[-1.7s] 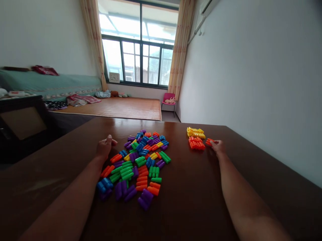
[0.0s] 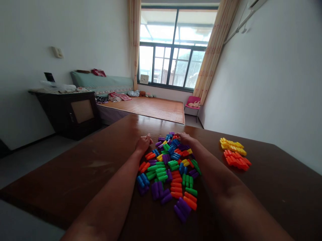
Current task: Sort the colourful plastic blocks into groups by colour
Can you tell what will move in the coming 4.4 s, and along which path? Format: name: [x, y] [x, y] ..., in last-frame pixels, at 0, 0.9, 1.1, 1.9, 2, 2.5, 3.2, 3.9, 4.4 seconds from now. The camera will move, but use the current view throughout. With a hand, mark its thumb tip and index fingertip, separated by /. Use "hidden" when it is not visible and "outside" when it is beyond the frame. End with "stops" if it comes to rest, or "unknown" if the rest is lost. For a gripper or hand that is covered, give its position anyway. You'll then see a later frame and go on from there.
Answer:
orange plastic block: [177, 137] [250, 156] [248, 155] [248, 158] [248, 158] [248, 158] [248, 158] hidden hidden
pile of colourful plastic blocks: [169, 171] [169, 171] [169, 171] [169, 171] [169, 171] [170, 161] [172, 156] [171, 155] [171, 152]
left hand: [150, 135]/[152, 144] [151, 135]/[151, 143] [152, 135]/[151, 143] [151, 135]/[151, 143] [152, 135]/[152, 143] [152, 135]/[152, 144] [151, 134]/[152, 143] [151, 134]/[152, 143] [157, 134]/[158, 142]
right hand: [176, 139]/[175, 137] [249, 159]/[248, 152] [245, 159]/[242, 152] [253, 160]/[251, 153] [257, 158]/[256, 150] [186, 204]/[173, 184] [147, 201]/[140, 188] [178, 147]/[175, 142] [186, 170]/[184, 161]

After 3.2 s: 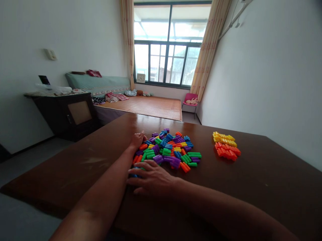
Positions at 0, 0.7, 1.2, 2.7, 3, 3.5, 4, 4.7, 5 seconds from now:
orange plastic block: [185, 167] [185, 167] [185, 167] [181, 162] [182, 166] [206, 139] [242, 157] stops
left hand: [145, 131]/[147, 140] [145, 130]/[147, 139] [150, 130]/[152, 138] [146, 131]/[149, 138] [146, 131]/[148, 138] [147, 131]/[148, 137] [148, 132]/[149, 136] [143, 127]/[146, 131] [151, 133]/[153, 137]
right hand: [138, 190]/[132, 179] [170, 141]/[168, 137] [177, 162]/[175, 154] [182, 162]/[178, 162] [183, 170]/[180, 166] [209, 145]/[207, 139] [244, 161]/[245, 155] [250, 148]/[249, 146] [196, 155]/[194, 152]

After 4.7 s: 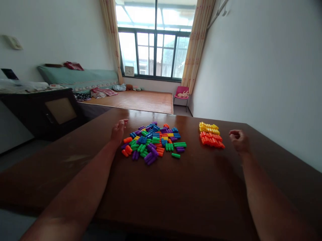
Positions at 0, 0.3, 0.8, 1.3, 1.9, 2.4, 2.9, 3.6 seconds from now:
orange plastic block: [160, 152] [160, 152] [162, 148] [228, 135] [226, 137] [225, 139] stops
left hand: [126, 123]/[131, 126] [135, 128]/[138, 132] [135, 129]/[138, 133] [131, 127]/[134, 130] [133, 128]/[135, 132] stops
right hand: [228, 136]/[228, 133] [179, 145]/[178, 143] [165, 149]/[164, 148] [228, 133]/[231, 134] [228, 139]/[230, 139] [228, 138]/[230, 141] [233, 134]/[232, 133] [158, 143]/[154, 135]

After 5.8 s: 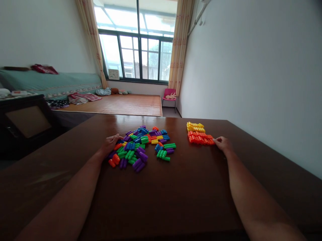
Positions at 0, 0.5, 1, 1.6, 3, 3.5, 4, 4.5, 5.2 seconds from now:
orange plastic block: [160, 144] [160, 144] [160, 144] hidden hidden [221, 130] [208, 135] hidden hidden
right hand: [213, 138]/[216, 141] [214, 137]/[216, 138] [209, 130]/[209, 126] [148, 146]/[144, 140] unknown

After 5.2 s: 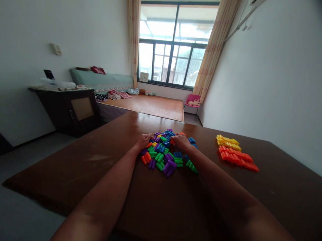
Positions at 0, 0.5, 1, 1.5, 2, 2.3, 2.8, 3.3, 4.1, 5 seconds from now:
orange plastic block: [173, 141] [253, 146] [249, 157] [250, 158] [250, 158] [250, 158] [250, 158] [250, 158] [250, 158] hidden
orange plastic block: hidden [149, 144] [149, 144] [149, 144] [149, 144] [149, 144] [157, 147] [157, 149] [166, 138] [253, 160]
pile of colourful plastic blocks: [165, 152] [165, 152] [165, 152] [165, 152] [165, 152] [165, 152] [171, 152] stops
left hand: [153, 134]/[154, 140] [153, 134]/[154, 139] [154, 135]/[154, 139] [154, 135]/[154, 139] [153, 134]/[154, 140] [153, 134]/[154, 140] [160, 133]/[163, 137] [148, 129]/[152, 136] [152, 131]/[154, 137] [154, 133]/[153, 138]
right hand: [173, 144]/[171, 142] [252, 143]/[250, 142] [248, 157]/[250, 158] [256, 155]/[254, 154] [206, 158]/[202, 153] [204, 159]/[201, 154] [204, 159]/[201, 154] [199, 154]/[196, 150] [168, 138]/[163, 136] [254, 159]/[255, 161]

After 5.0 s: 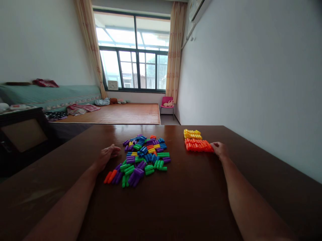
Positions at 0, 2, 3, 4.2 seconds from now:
orange plastic block: [153, 137] [151, 139] hidden [210, 144]
left hand: [117, 145]/[119, 151] [122, 146]/[127, 152] stops
right hand: [211, 144]/[213, 146] [150, 139]/[153, 139] unknown

